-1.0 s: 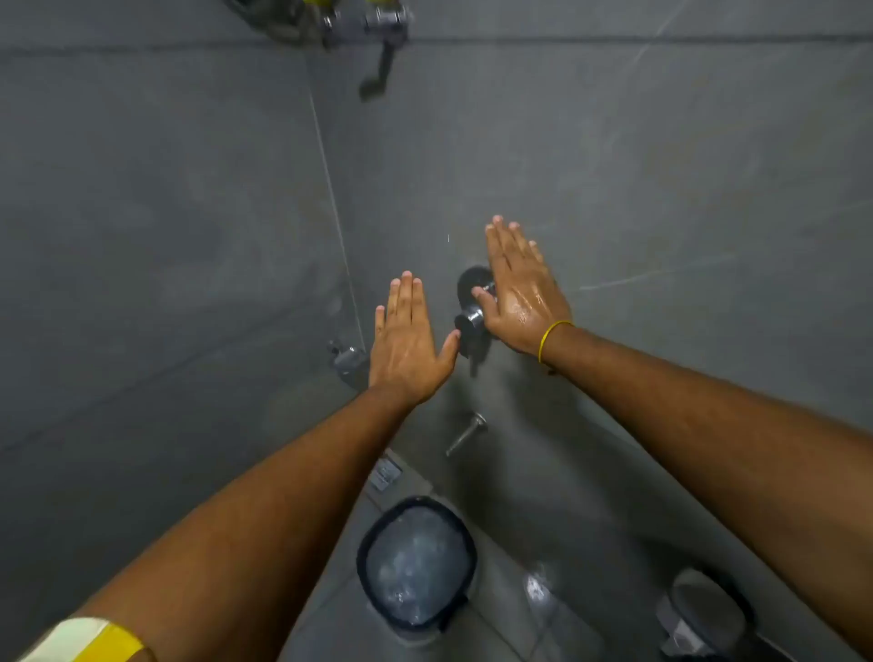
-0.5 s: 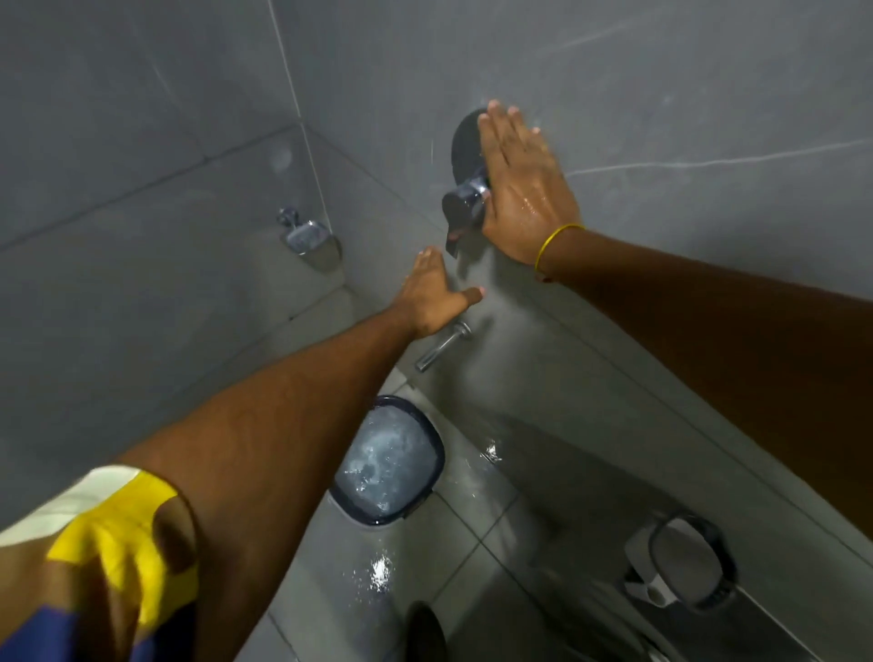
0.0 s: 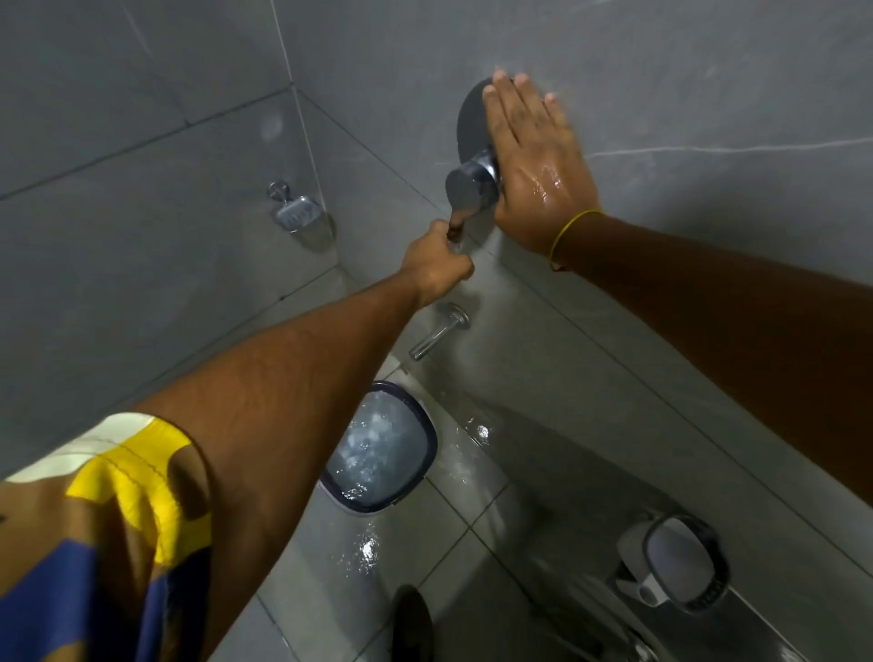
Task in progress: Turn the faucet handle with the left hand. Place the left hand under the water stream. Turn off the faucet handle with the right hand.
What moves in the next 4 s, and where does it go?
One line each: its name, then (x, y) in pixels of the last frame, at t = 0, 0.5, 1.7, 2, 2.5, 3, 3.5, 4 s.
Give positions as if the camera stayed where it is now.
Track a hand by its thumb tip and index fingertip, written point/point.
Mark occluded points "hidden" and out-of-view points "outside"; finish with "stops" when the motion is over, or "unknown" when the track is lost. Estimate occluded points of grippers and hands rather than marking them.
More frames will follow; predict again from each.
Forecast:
left hand: (469, 269)/(457, 239) (451, 286)/(443, 241) (458, 269)/(408, 194) (456, 274)/(404, 201) (457, 273)/(399, 207) (456, 273)/(397, 206) (452, 282)/(395, 213) (411, 277)/(334, 150)
right hand: (492, 168)/(502, 82) (510, 178)/(502, 84) (509, 171)/(498, 85) (512, 173)/(493, 81) (500, 166)/(480, 88) (523, 133)/(528, 135) (519, 131)/(523, 121) (482, 155)/(519, 96)

